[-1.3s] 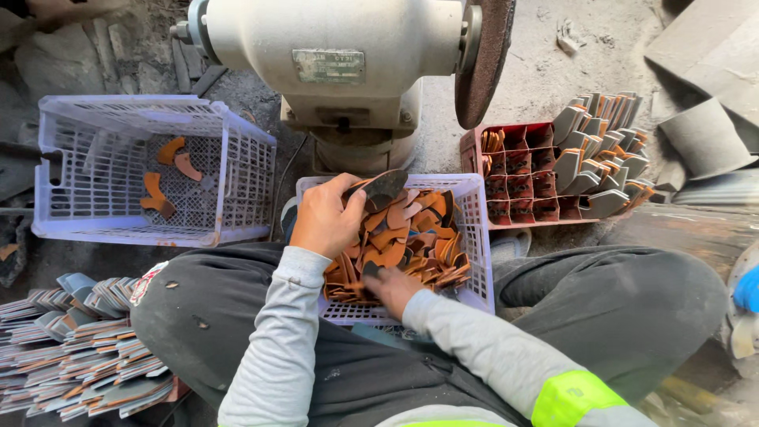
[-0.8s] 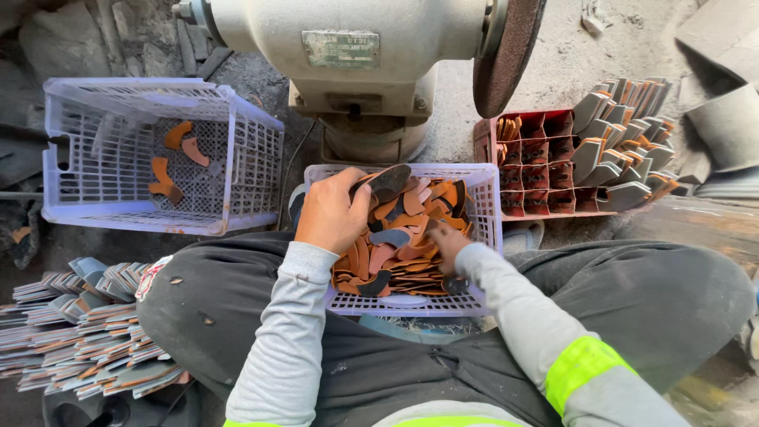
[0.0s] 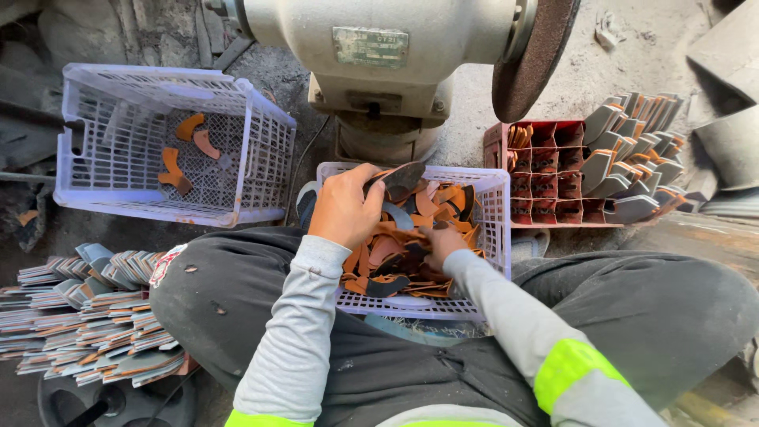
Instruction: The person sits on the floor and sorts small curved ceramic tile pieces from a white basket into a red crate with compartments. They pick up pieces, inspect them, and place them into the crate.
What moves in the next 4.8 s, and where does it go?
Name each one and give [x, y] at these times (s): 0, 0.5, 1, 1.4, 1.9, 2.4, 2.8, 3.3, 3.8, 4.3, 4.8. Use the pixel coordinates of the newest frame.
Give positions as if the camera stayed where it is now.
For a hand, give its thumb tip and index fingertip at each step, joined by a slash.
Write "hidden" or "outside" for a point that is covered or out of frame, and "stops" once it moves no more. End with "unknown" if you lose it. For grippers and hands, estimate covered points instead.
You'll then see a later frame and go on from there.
orange curved tile piece: hidden hidden hidden hidden hidden [424, 194] [439, 204] [446, 212] [446, 193] [437, 188] [438, 193]
orange curved tile piece: hidden hidden hidden hidden hidden [464, 194] [468, 192] [473, 191] [467, 195] [461, 201] [454, 206]
left hand: [381, 182]/[383, 177] [377, 187]/[378, 181] [385, 253]/[382, 242] [392, 239]/[386, 233] [408, 246]/[404, 229] [410, 182]/[419, 177] [434, 210]/[444, 198] [428, 195]/[439, 187] [437, 196]/[437, 182] [419, 180]/[423, 162] [417, 175]/[426, 154]
right hand: [428, 260]/[418, 227] [431, 256]/[421, 228] [446, 194]/[450, 183] [436, 192]/[456, 178] [421, 195]/[437, 184] [444, 208]/[452, 202] [453, 224]/[456, 200] [487, 190]/[481, 185] [453, 202]/[457, 190] [449, 222]/[443, 178] [438, 232]/[451, 187]

